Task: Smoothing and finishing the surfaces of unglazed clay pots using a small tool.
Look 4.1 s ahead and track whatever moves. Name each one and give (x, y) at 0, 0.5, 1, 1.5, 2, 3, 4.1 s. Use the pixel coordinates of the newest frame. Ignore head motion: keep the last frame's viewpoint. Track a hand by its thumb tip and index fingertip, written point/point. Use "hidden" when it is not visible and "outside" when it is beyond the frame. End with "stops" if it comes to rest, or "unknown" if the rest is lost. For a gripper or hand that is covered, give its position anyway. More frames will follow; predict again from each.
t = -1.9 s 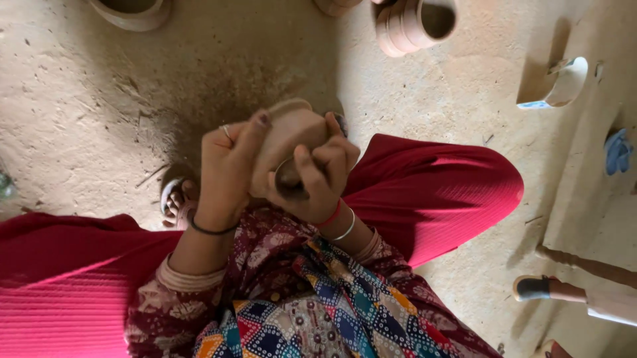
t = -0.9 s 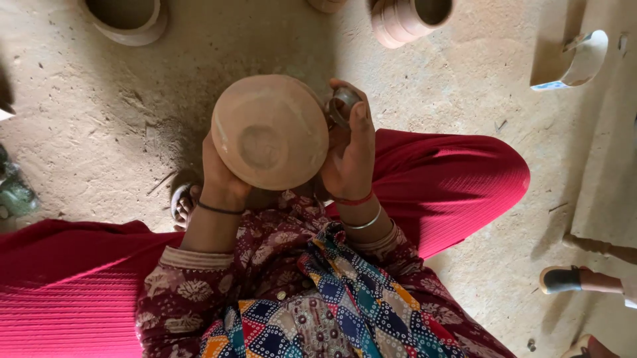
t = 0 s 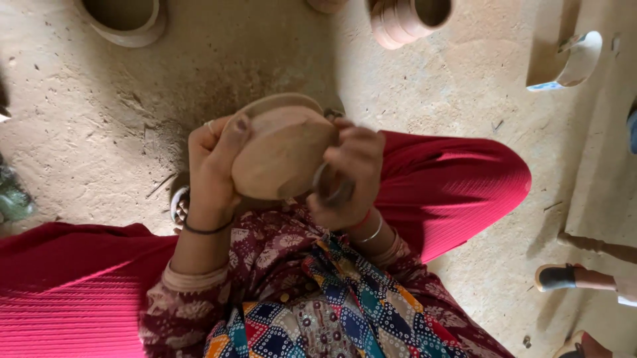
unglazed clay pot: (284, 147) (288, 150) (294, 155) (304, 167) (305, 169) (289, 160) (304, 156)
metal ring scraping tool: (332, 183) (312, 176) (342, 112) (356, 110) (379, 108) (369, 184) (401, 129)
left hand: (247, 124)/(263, 124) (262, 135)/(267, 165) (278, 148)/(267, 172) (264, 161)/(248, 176) (281, 163)/(264, 161) (249, 145)/(236, 181) (298, 168)/(265, 172)
right hand: (315, 171)/(329, 153) (285, 176)/(315, 151) (328, 132)/(333, 106) (372, 116)/(347, 88) (397, 108)/(365, 84) (331, 185)/(341, 151) (425, 147)/(394, 97)

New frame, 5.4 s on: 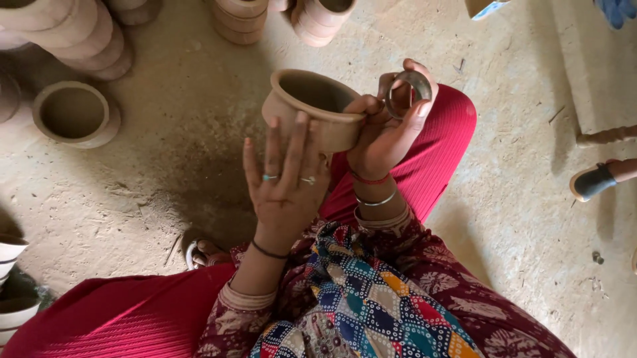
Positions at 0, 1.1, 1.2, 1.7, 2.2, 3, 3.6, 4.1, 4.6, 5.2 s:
unglazed clay pot: (314, 109) (203, 165) (211, 171) (212, 179) (254, 183) (251, 183) (258, 158) (256, 154) (323, 17) (325, 63)
metal ring scraping tool: (408, 95) (274, 208) (282, 210) (274, 192) (286, 110) (300, 118) (287, 113) (253, 157) (212, 208) (212, 230)
left hand: (319, 157)/(311, 123) (250, 188)/(217, 197) (259, 193)/(221, 199) (277, 203)/(228, 203) (270, 220)/(241, 191) (269, 187)/(254, 189) (266, 161)/(244, 145) (287, 170)/(248, 147) (207, 199)/(215, 188) (201, 206)/(216, 200)
right hand: (434, 102)/(410, 67) (253, 217)/(260, 183) (256, 219)/(262, 183) (242, 206)/(249, 156) (300, 103)/(268, 93) (278, 127)/(284, 120) (276, 109)/(279, 90) (290, 151)/(281, 136) (343, 31)/(338, 29) (346, 96)/(340, 96)

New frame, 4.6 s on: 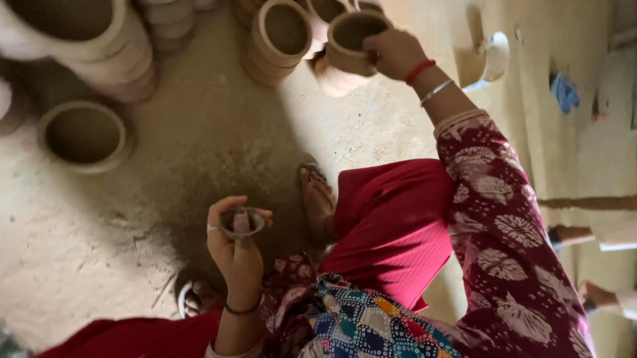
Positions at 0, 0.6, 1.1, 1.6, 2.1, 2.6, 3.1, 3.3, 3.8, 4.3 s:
unglazed clay pot: (358, 42) (354, 86) (317, 110) (289, 101) stops
unglazed clay pot: (86, 137) (86, 137) (86, 137) (86, 137) (86, 137) (77, 113) (171, 164) (216, 230) (224, 286) (246, 289)
metal ring scraping tool: (242, 222) (238, 245) (229, 250) (249, 226) (289, 206) (274, 232) (282, 229) (287, 227) (299, 223) (248, 255)
left hand: (240, 212)/(245, 201) (231, 219)/(241, 212) (227, 226)/(239, 220) (237, 218)/(261, 220) (291, 173)/(293, 141) (132, 123)/(126, 113) (167, 111)/(172, 133) (179, 194)/(171, 176) (219, 248)/(191, 221) (232, 238)/(213, 218)
right hand: (372, 58)/(367, 54) (364, 119)/(358, 119) (324, 141)/(320, 134) (309, 160)/(289, 124) (293, 233)/(253, 191) (273, 252)/(249, 208) (289, 161)/(278, 138) (284, 152)/(254, 140) (289, 229)/(292, 198) (248, 261)/(225, 246)

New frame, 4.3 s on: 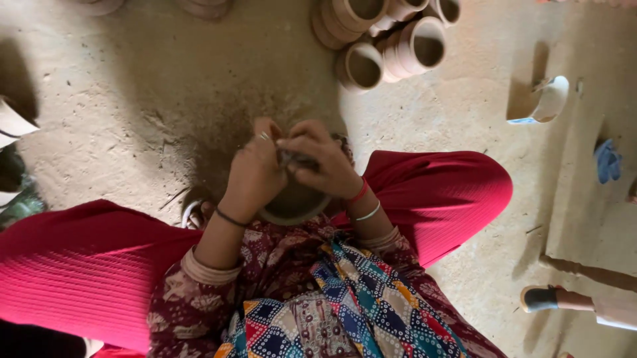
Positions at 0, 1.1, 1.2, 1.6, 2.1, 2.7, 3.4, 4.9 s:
unglazed clay pot: (294, 181) (299, 145) (297, 128) (306, 141) (299, 181) (315, 153) (338, 148) (284, 136)
metal ring scraping tool: (299, 161) (348, 126) (361, 120) (362, 142) (309, 161) hidden hidden hidden
left hand: (280, 158)/(274, 131) (277, 147)/(268, 112) (283, 154)/(263, 113) (279, 163)/(263, 116) (278, 172)/(279, 139) (304, 145)/(284, 128) (325, 164)/(326, 145) (265, 151)/(269, 108)
right hand: (294, 169)/(285, 144) (323, 136)/(339, 108) (346, 126)/(360, 100) (354, 141)/(361, 126) (304, 166)/(298, 148) (337, 127)/(310, 112) (352, 118)/(318, 93) (313, 135)/(323, 109)

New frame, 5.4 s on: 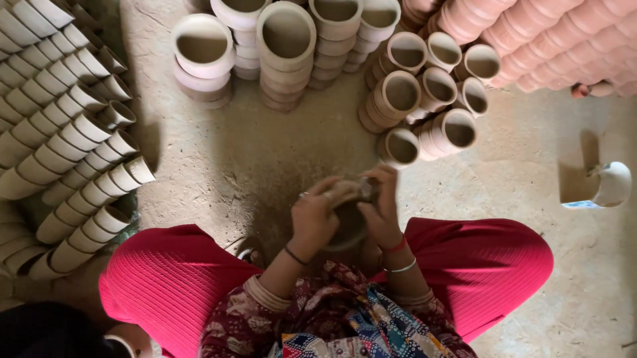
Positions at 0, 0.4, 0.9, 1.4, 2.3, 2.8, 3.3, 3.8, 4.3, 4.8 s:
unglazed clay pot: (338, 211) (315, 171) (321, 183) (320, 187) (352, 221) (341, 205) (329, 198) (324, 196) (320, 192) (332, 196)
metal ring scraping tool: (368, 188) (362, 189) (356, 197) (362, 194) (364, 202) (365, 207) (350, 212) (350, 225) (348, 228) (345, 216)
left hand: (326, 208)/(344, 189) (289, 185)/(290, 146) (294, 190)/(307, 160) (292, 186)/(307, 167) (332, 191)/(325, 155) (328, 191)/(323, 219) (329, 192)/(323, 221) (290, 177)/(296, 212) (278, 170)/(287, 200) (299, 177)/(301, 214)
right hand: (358, 206)/(359, 176) (352, 197)/(375, 168) (342, 206)/(361, 174) (346, 204)/(369, 170) (371, 193)/(364, 166) (360, 204)/(374, 174) (333, 214)/(353, 190) (331, 225)/(350, 200) (330, 226)/(345, 206) (326, 215)/(347, 193)

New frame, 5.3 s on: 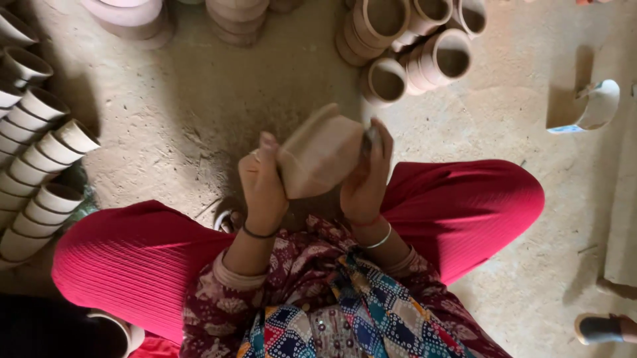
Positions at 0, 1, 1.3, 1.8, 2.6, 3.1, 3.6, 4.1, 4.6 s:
unglazed clay pot: (318, 152) (295, 153) (301, 157) (300, 159) (307, 169) (296, 168) (325, 159) (309, 178) (305, 178)
metal ring scraping tool: (371, 142) (322, 173) (329, 189) (317, 183) (350, 176) (329, 169) (344, 176) (362, 185) (348, 176)
left hand: (258, 139)/(265, 176) (295, 145)/(293, 178) (269, 141)/(276, 177) (258, 137)/(272, 165) (287, 210)/(317, 147) (328, 206)/(327, 172) (328, 215)/(334, 191) (281, 216)/(310, 170) (326, 225)/(332, 193)
right hand: (360, 153)/(363, 128) (306, 179)/(321, 145) (314, 194)/(321, 163) (303, 185)/(316, 158) (349, 191)/(342, 151) (332, 177)/(316, 149) (362, 135)/(346, 112) (360, 194)/(356, 159) (341, 192)/(338, 160)

